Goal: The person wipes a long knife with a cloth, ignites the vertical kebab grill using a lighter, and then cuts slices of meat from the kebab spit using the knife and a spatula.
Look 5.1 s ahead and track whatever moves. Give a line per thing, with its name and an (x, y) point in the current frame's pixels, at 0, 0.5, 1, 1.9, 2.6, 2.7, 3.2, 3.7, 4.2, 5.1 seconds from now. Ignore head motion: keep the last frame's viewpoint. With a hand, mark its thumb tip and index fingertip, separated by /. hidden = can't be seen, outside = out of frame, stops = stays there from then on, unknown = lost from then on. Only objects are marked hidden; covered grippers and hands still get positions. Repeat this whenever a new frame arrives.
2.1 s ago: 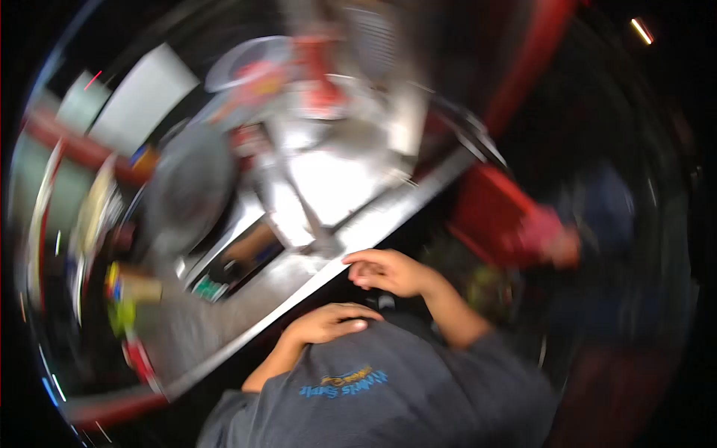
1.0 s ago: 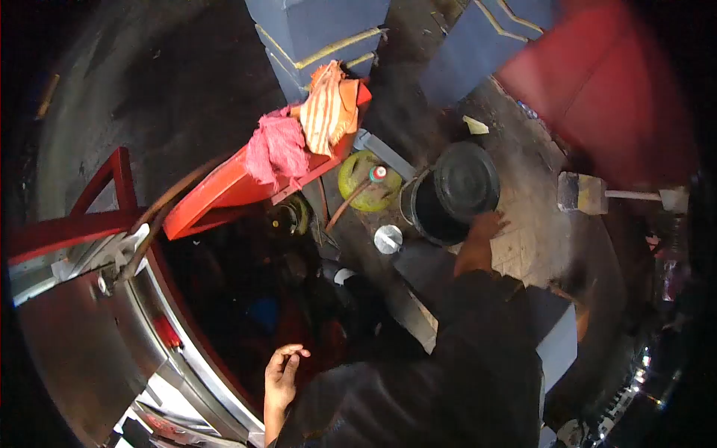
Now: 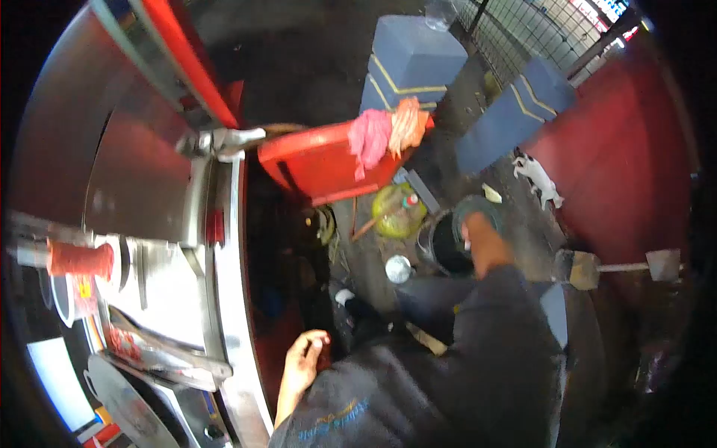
long knife with white handle: (466, 243) (501, 224) (484, 231) (410, 236) (444, 176) (433, 150) (384, 114) (365, 80) (377, 90) (332, 182)
pink cloth: (369, 137) (369, 137) (369, 137) (369, 137) (369, 137) (369, 137) (369, 137) (369, 137) (369, 137) (327, 312)
dark round bucket lid: (477, 217) (479, 233) (457, 240) stops
left hand: (320, 339)/(324, 335) (307, 394)/(311, 388) (310, 401)/(313, 394) (306, 442)/(308, 430) outside outside outside outside/(307, 440) (305, 429)/(304, 419) (349, 394)/(300, 368)
right hand: (468, 233)/(470, 233) (511, 208)/(514, 214) (485, 234)/(493, 235) (432, 234)/(439, 227) (552, 202)/(543, 192) (524, 184)/(526, 173) (404, 137)/(410, 143) (365, 155)/(384, 142) (377, 156)/(395, 145) (341, 323)/(355, 301)

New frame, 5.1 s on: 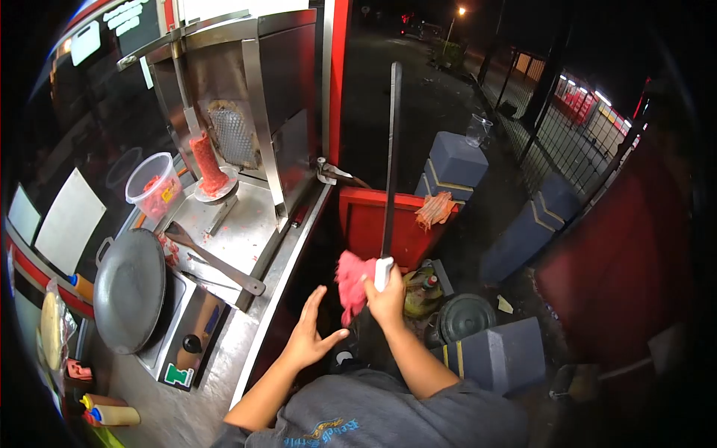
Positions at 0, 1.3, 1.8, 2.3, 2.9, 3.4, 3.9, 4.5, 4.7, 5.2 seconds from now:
long knife with white handle: (391, 185) (167, 439) (163, 447) outside outside outside outside outside outside (207, 414)
pink cloth: (353, 280) outside outside outside outside outside outside outside outside hidden
left hand: (346, 334)/(323, 291) outside/(212, 444) outside/(213, 445) outside/(219, 445) outside outside outside unknown
right hand: (364, 276)/(377, 266) outside/(234, 437) outside/(226, 442) outside/(223, 443) outside/(225, 446) outside/(238, 445) (271, 445)/(255, 438) (283, 438)/(267, 432) (283, 439)/(267, 432) (286, 410)/(271, 401)

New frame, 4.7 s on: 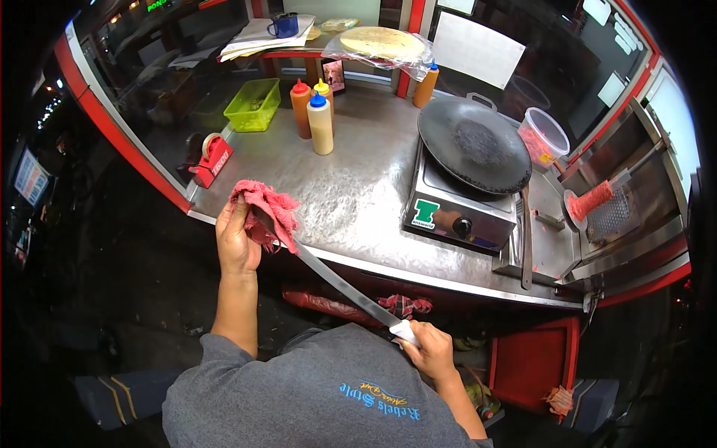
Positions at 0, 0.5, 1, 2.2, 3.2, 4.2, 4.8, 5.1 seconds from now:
long knife with white handle: (334, 280) (393, 250) (382, 245) (402, 234) (363, 260) (364, 269) stops
pink cloth: (267, 213) (219, 199) (357, 231) stops
left hand: (237, 198)/(249, 187) (193, 195)/(204, 178) (326, 217)/(322, 201) unknown
right hand: (399, 340)/(409, 325) (426, 335)/(438, 322) (410, 333)/(422, 318) (420, 328)/(432, 315) (405, 341)/(414, 328) (410, 342)/(419, 330) stops

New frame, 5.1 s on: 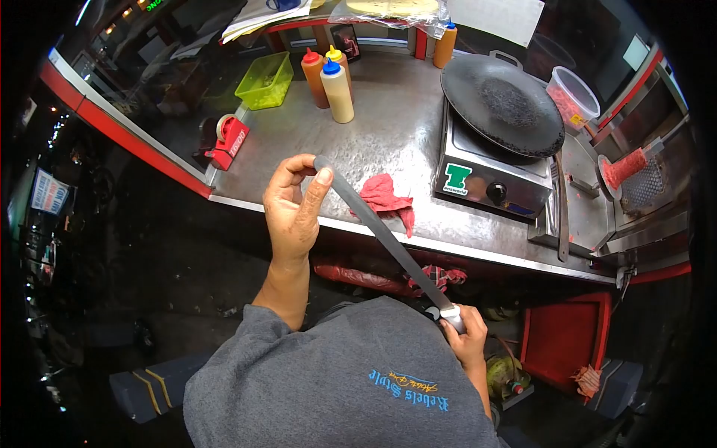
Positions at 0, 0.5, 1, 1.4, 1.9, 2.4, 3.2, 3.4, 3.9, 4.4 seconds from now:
long knife with white handle: (392, 244) (392, 245) (409, 251) (424, 260) (431, 261) (430, 263) (437, 274) (439, 276) (440, 277) (424, 241)
left hand: (327, 175)/(319, 161) (330, 179)/(322, 167) (342, 210)/(339, 179) (344, 226)/(350, 195) (347, 227)/(353, 199) (344, 228)/(351, 205) (339, 235)/(344, 223) (334, 232)/(341, 226) (337, 239)/(339, 232) (308, 176)/(312, 174)
right hand: (442, 322)/(453, 308) (440, 324)/(451, 309) (478, 307)/(484, 297) (505, 304)/(517, 296) (513, 301)/(527, 296) (518, 301)/(532, 295) (531, 300)/(546, 295) (534, 300)/(549, 295) (536, 298)/(551, 294) (511, 309)/(527, 285)

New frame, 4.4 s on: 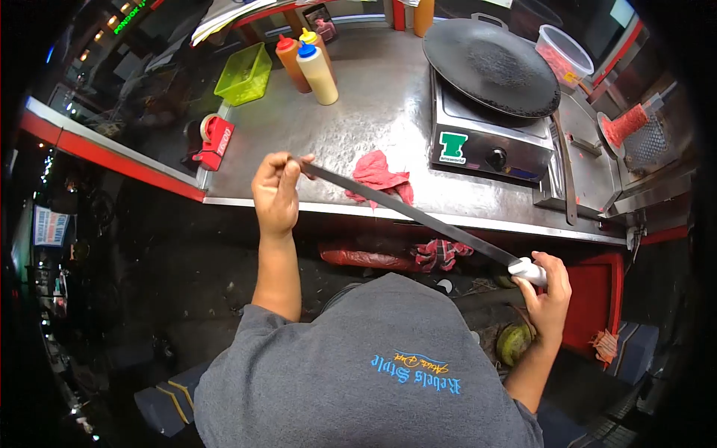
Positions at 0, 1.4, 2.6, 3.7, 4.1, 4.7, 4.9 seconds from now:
long knife with white handle: (423, 218) (453, 302) (444, 286) (390, 176) (387, 167) (378, 165) (384, 168)
pink cloth: (380, 178) (380, 178) (380, 178) (380, 178) (380, 188) (377, 239) (403, 278)
left hand: (292, 165)/(296, 162) (255, 152)/(264, 148) (263, 149)/(272, 146) (331, 182)/(322, 172) (358, 220)/(354, 217) (369, 239)/(369, 223) (398, 280)/(407, 259)

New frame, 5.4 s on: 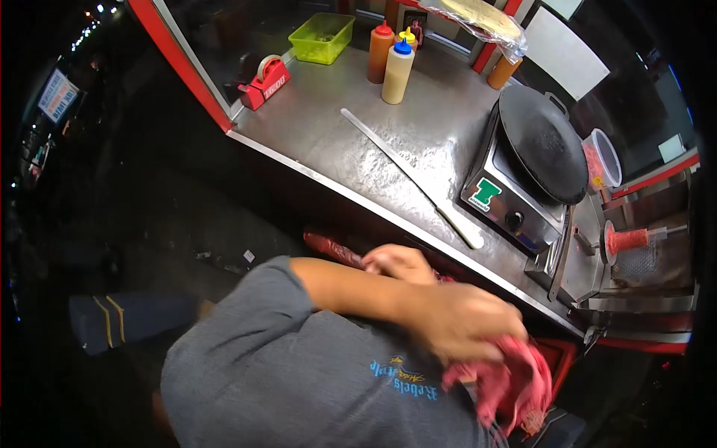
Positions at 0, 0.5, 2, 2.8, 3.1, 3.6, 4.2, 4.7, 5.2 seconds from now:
pink cloth: (510, 381) (465, 259) (393, 237) (476, 267) (402, 270) (650, 342) (454, 309) (543, 388) (558, 377)
left hand: (487, 361)/(508, 345) (377, 255)/(380, 249) (432, 326)/(432, 321) (401, 267)/(408, 255) (370, 259)/(391, 244) (332, 193)/(343, 195) (422, 314)/(422, 313) (507, 368)/(502, 371) (544, 347)/(538, 349)
right hand: (382, 259)/(366, 263) (507, 264)/(501, 246) (473, 232)/(459, 189) (544, 297)/(533, 298) (419, 309)/(431, 266) (635, 342)/(647, 337) (488, 369)/(491, 357) (571, 391)/(569, 395) (576, 379)/(577, 382)

